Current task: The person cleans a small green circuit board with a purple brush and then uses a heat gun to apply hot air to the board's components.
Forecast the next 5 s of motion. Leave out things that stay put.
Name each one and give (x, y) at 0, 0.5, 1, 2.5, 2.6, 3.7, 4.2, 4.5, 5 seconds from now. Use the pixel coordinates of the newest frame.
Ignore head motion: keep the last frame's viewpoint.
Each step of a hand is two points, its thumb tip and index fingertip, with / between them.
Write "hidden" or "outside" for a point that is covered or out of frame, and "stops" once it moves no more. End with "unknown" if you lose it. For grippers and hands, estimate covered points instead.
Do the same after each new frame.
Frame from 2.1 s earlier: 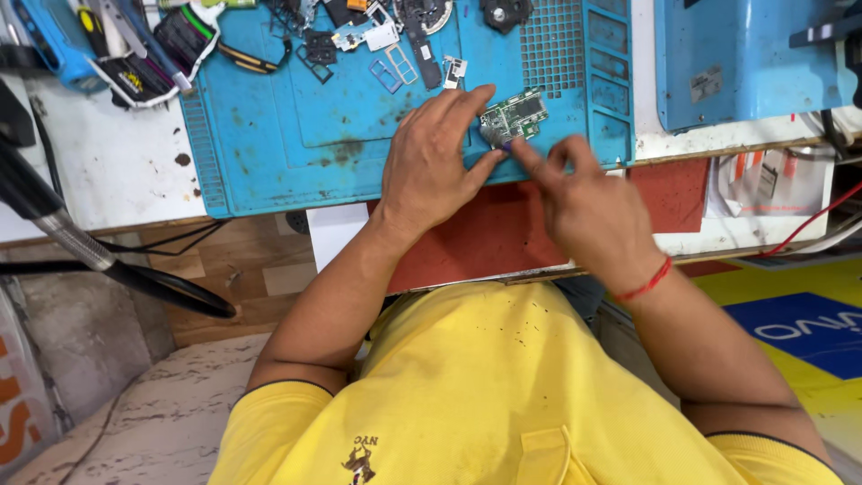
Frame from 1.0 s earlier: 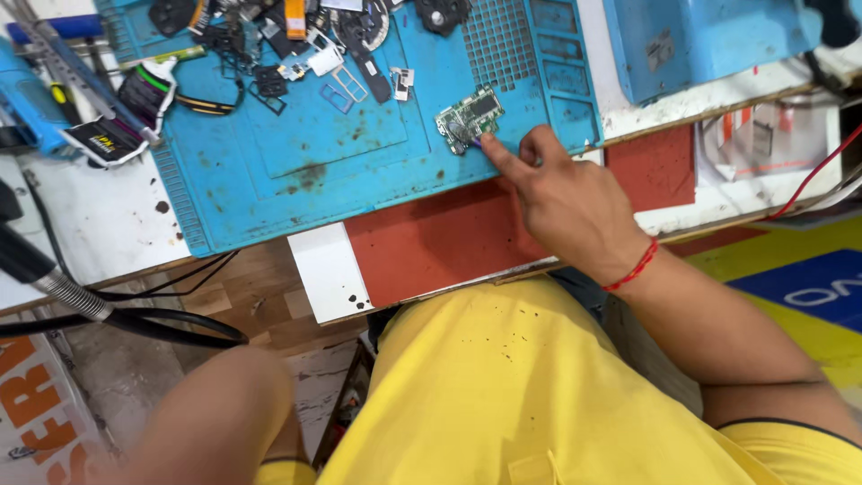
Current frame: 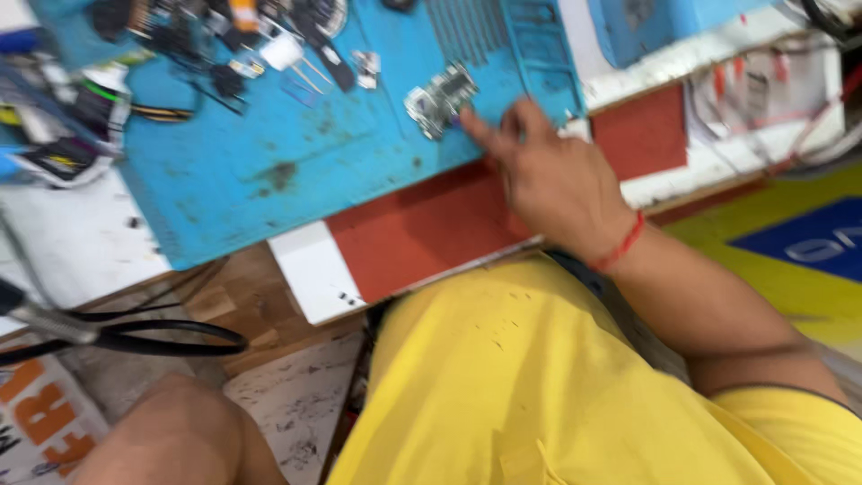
small green circuit board: (440, 100) (440, 100) (440, 100) (439, 109) (446, 114) (441, 112) (442, 113) (439, 113) (434, 118)
purple brush: (457, 119) (464, 101) (467, 97) (466, 108) (461, 131) (466, 121) (450, 142) (476, 100) (462, 92)
left hand: (324, 303)/(276, 239) (325, 312)/(280, 253) (339, 296)/(297, 249) (440, 159)/(407, 114) (442, 157)/(408, 113) (442, 156)/(404, 107) (437, 153)/(400, 107) (444, 154)/(406, 110) (439, 161)/(404, 120)
right hand: (509, 146)/(468, 100) (508, 136)/(469, 92) (509, 144)/(471, 93) (510, 157)/(468, 115) (516, 156)/(471, 112) (522, 154)/(479, 106) (514, 156)/(461, 116) (517, 136)/(476, 94) (502, 143)/(453, 100)

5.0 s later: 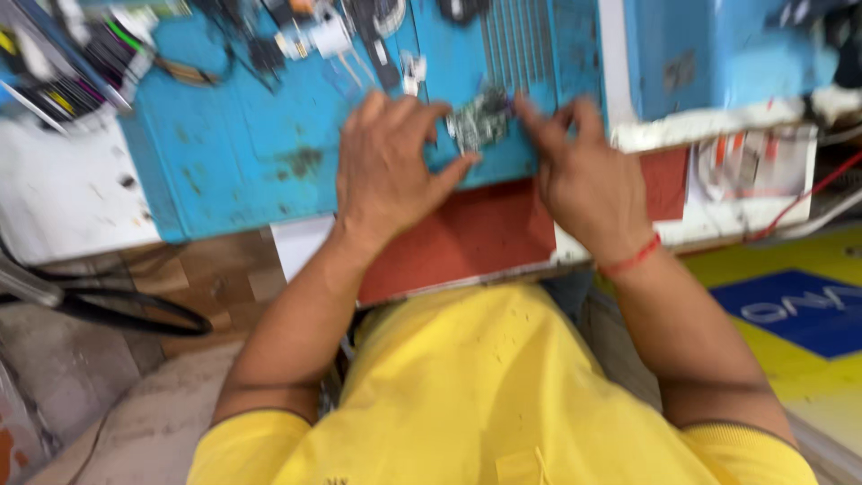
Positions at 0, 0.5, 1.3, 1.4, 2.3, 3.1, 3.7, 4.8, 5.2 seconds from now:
purple brush: (510, 104) (520, 100) (490, 147) (509, 124) (489, 148) (520, 124) (508, 97) (494, 156) (509, 123)
left hand: (475, 164)/(450, 119) (475, 166)/(452, 122) (480, 161)/(457, 113) (480, 160)/(458, 113) (480, 159)/(460, 117) (482, 157)/(458, 119) (475, 156)/(456, 112) (465, 152)/(442, 90) (467, 154)/(448, 103)
right hand: (537, 158)/(501, 110) (544, 169)/(515, 123) (544, 177)/(507, 128) (546, 165)/(513, 114) (542, 177)/(513, 128) (545, 179)/(517, 115) (552, 167)/(513, 119) (532, 183)/(491, 130) (537, 170)/(508, 120)

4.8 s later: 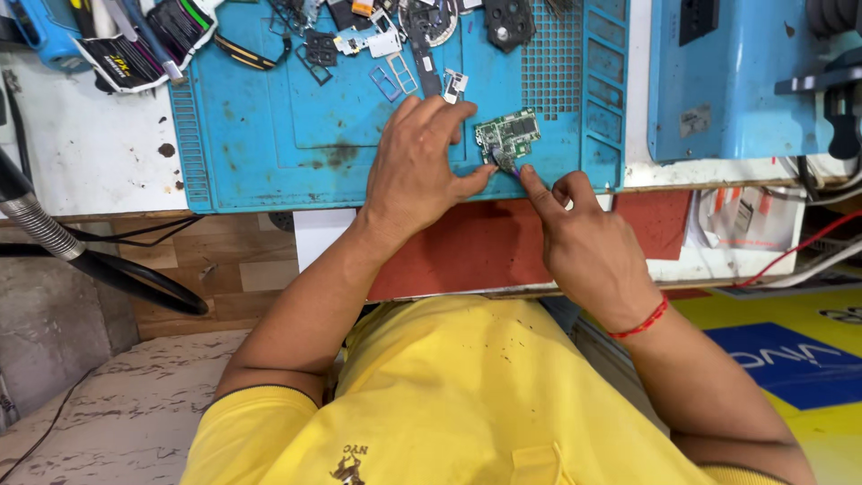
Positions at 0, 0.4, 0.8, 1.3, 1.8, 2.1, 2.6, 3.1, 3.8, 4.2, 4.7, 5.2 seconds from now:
small green circuit board: (508, 135) (512, 133) (511, 130) (518, 133) (513, 129) (508, 124) (511, 121) (513, 124) (509, 136) (514, 124) (517, 118) (505, 145)
purple brush: (515, 170) (531, 141) (495, 161) (508, 161) (512, 149) (535, 108) (544, 105) (554, 120) (552, 143) (550, 118) (566, 118) (547, 137)
left hand: (486, 164)/(473, 103) (488, 166)/(477, 116) (490, 163)/(480, 118) (495, 162)/(485, 112) (493, 159)/(486, 111) (494, 162)/(479, 117) (493, 163)/(480, 121) (492, 169)/(482, 130) (494, 161)/(484, 120) (494, 164)/(483, 125) (497, 162)/(483, 121) (490, 182)/(480, 140)
right hand: (548, 199)/(514, 146) (553, 188)/(531, 138) (548, 196)/(524, 150) (554, 189)/(523, 146) (556, 181)/(532, 133) (554, 170)/(529, 125) (569, 178)/(542, 134) (570, 193)/(554, 143) (566, 166)/(556, 119) (561, 182)/(550, 128) (559, 193)/(556, 138) (547, 208)/(535, 156)

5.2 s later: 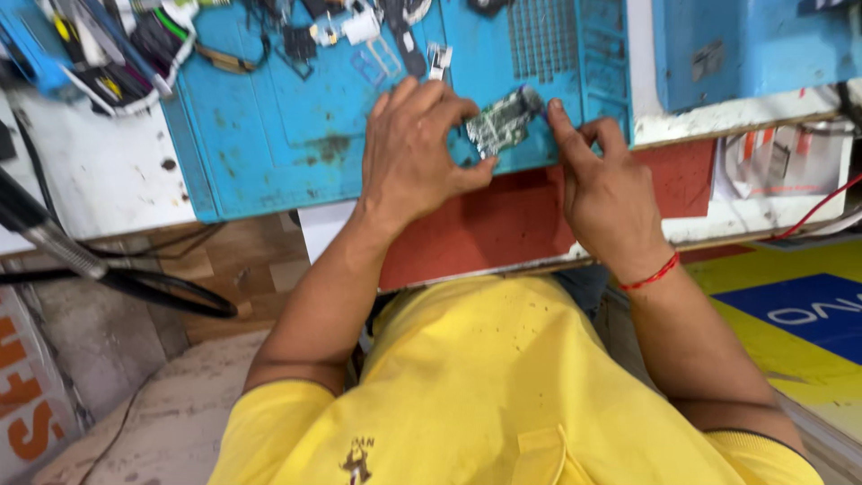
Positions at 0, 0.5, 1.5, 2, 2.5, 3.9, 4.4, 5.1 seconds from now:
purple brush: (543, 110) (519, 127) (507, 126) (491, 147) (496, 147) (518, 136) (500, 145) (512, 132)
left hand: (486, 165)/(471, 121) (487, 165)/(473, 119) (484, 157)/(470, 103) (486, 155)/(470, 110) (484, 155)/(469, 115) (494, 153)/(478, 111) (491, 150)/(475, 104) (491, 155)/(476, 114)
right hand: (549, 185)/(532, 132) (552, 182)/(525, 137) (546, 169)/(513, 129) (559, 164)/(507, 126) (551, 170)/(517, 132) (552, 170)/(527, 116) (549, 172)/(526, 125) (541, 170)/(520, 121)

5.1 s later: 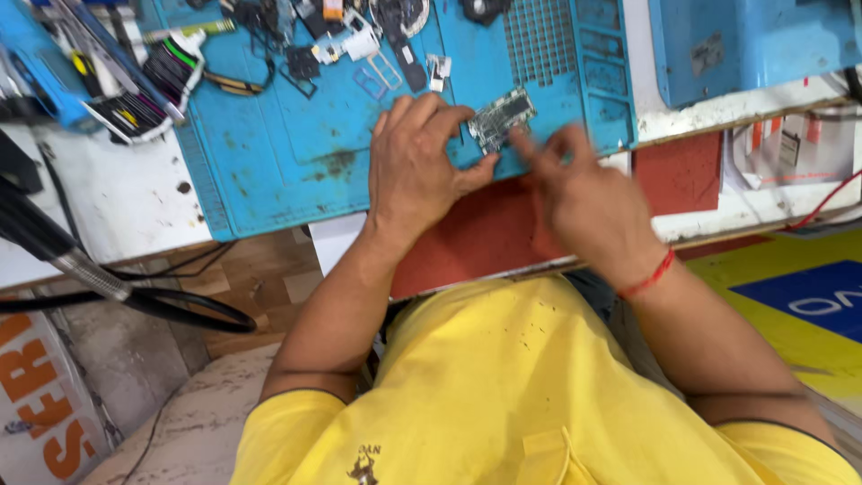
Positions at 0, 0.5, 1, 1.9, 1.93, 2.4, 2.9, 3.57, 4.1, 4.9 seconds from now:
purple brush: (508, 137) (500, 148) (495, 153) (509, 155) (508, 143) (514, 130) (526, 114) (501, 160) (511, 130) (525, 99)
left hand: (489, 161)/(470, 122) (487, 160)/(466, 119) (484, 157)/(464, 112) (483, 160)/(453, 88) (484, 162)/(455, 91) (490, 159)/(468, 115) (490, 162)/(466, 126) (486, 162)/(464, 124) (488, 157)/(464, 116) (480, 163)/(460, 125)
right hand: (538, 173)/(514, 126) (538, 169)/(513, 125) (543, 176)/(513, 135) (540, 177)/(506, 129) (538, 177)/(504, 130) (559, 168)/(526, 118) (549, 161)/(524, 112) (546, 182)/(522, 131) (550, 158)/(523, 112) (557, 171)/(526, 124)

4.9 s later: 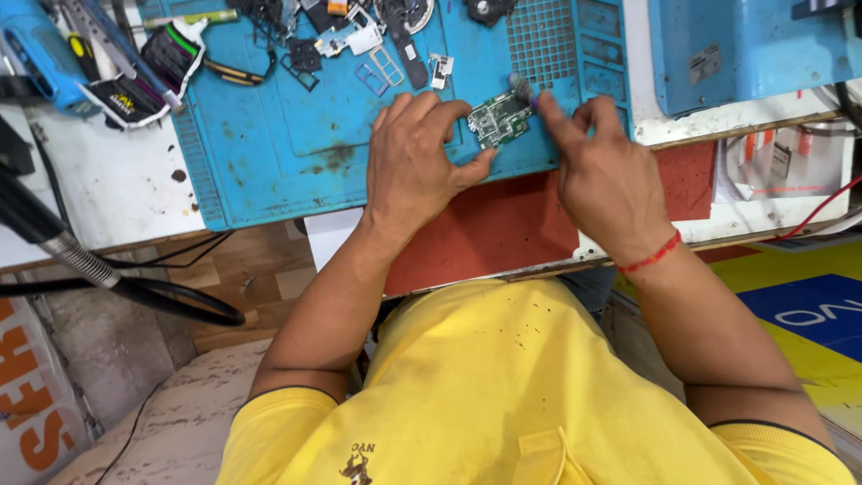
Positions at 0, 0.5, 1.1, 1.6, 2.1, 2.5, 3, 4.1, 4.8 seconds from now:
purple brush: (532, 100) (504, 135) (493, 114) (499, 172) (449, 196) (452, 154) (472, 165) (455, 124) (462, 151)
left hand: (485, 162)/(467, 123) (487, 164)/(458, 109) (491, 165)/(471, 141) (479, 185)/(483, 205) (438, 218)/(440, 195) (440, 201)/(446, 188) (443, 197)/(451, 173) (440, 205)/(438, 219) (446, 196)/(442, 189)
right hand: (561, 173)/(532, 125) (529, 177)/(495, 123) (515, 182)/(509, 131) (515, 182)/(516, 137) (519, 148)/(512, 100) (519, 155)/(511, 102) (524, 132)/(516, 95) (520, 136)/(514, 107) (520, 131)/(515, 99)

